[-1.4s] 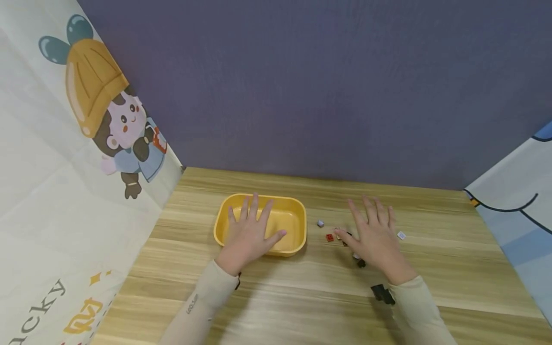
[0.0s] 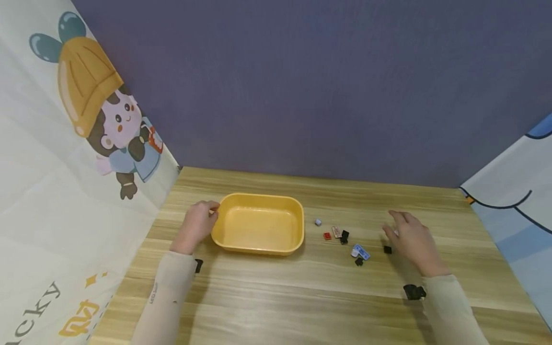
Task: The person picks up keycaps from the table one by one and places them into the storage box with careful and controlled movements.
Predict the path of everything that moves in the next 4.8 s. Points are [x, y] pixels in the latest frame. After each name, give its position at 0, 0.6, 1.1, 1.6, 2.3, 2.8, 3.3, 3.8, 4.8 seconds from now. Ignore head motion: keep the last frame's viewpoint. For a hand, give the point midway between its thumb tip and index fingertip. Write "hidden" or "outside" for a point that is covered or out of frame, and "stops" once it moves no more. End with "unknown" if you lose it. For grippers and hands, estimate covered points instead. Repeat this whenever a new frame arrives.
white keycap: hidden [398, 232] [398, 232] [387, 224] [321, 214] [298, 215] [291, 237] stops
right hand: [391, 221] [405, 234] [405, 237] [392, 228] [326, 217] [302, 216] [308, 212] [328, 220] [333, 239]

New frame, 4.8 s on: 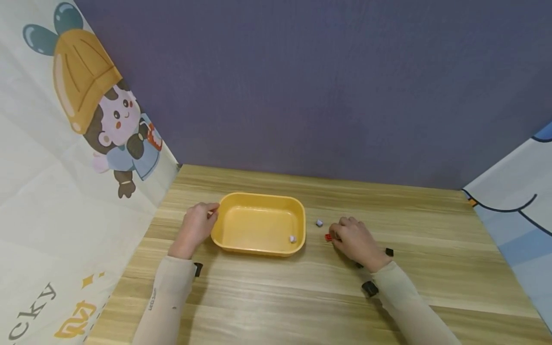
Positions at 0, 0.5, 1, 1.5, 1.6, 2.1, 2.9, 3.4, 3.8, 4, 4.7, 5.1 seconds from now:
red keycap: [329, 237] [328, 237] [327, 228] [309, 218] [303, 216] [285, 224] stops
lavender-gray keycap: [319, 222] [319, 222] [319, 222] [319, 222] [319, 222] [319, 222] [319, 222] [319, 223] [320, 222] [320, 222] [314, 214] [296, 213]
right hand: [335, 241] [334, 240] [333, 232] [314, 223] [309, 220] [288, 215] [321, 215] [324, 225] [323, 225] [323, 225] [317, 217] [299, 216]

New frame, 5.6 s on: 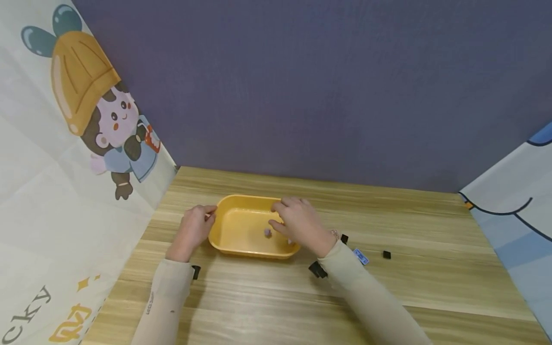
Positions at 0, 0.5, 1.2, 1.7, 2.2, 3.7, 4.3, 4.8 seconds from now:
long blue keycap: [361, 257] [361, 257] [361, 257] [361, 257] [361, 255] [313, 222] [280, 224] [278, 242]
right hand: [273, 219] [292, 222] [351, 234] [372, 255] [372, 267] [323, 229] [289, 229] [298, 226]

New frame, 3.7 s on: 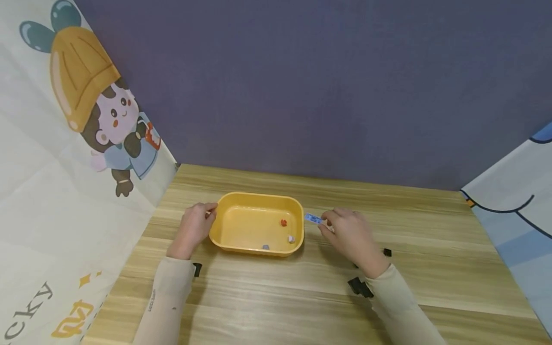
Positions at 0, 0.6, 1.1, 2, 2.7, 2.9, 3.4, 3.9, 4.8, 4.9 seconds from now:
long blue keycap: [314, 219] [280, 221] [278, 239] stops
black keycap: [387, 252] [387, 252] [387, 252] [387, 252] [388, 251] [387, 251] [377, 241] [331, 221] [291, 232] [291, 232]
right hand: [323, 226] [290, 227] [299, 224] [386, 240] [394, 255] [394, 256] [383, 246] [336, 226] [305, 217] [309, 216]

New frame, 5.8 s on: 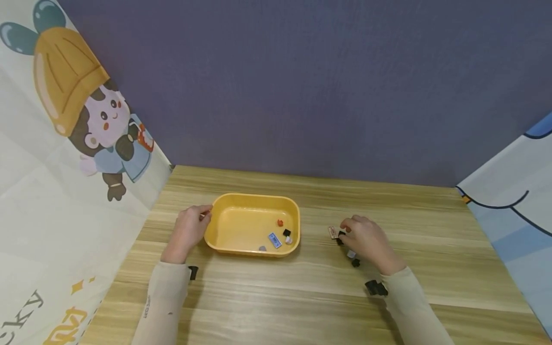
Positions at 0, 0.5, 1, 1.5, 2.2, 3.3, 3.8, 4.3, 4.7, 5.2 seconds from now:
black keycap: [340, 241] [340, 241] [340, 242] [338, 237] [301, 227] [271, 249] stops
right hand: [344, 235] [348, 245] [346, 244] [344, 241] [306, 231] [318, 228] [336, 232] stops

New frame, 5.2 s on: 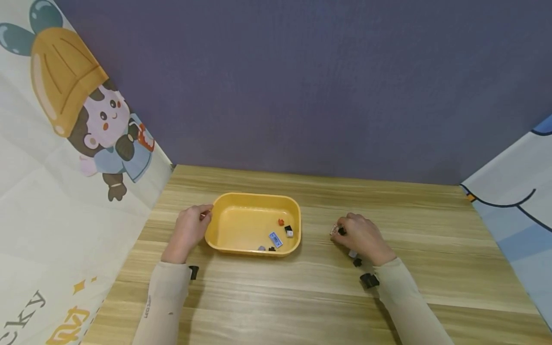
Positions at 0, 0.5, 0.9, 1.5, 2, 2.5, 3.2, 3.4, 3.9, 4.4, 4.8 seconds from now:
long pink keycap: [335, 230] [334, 229] [321, 220] [275, 212] [270, 220] stops
black keycap: [342, 231] [342, 231] [342, 231] [342, 231] [342, 231] [342, 231] [342, 231] [342, 232] [342, 231] [340, 227] [319, 222]
right hand: [338, 233] [337, 234] [325, 222] [280, 215] [267, 210] [299, 212] [348, 229] [349, 229] [347, 232] [344, 231] [325, 226]

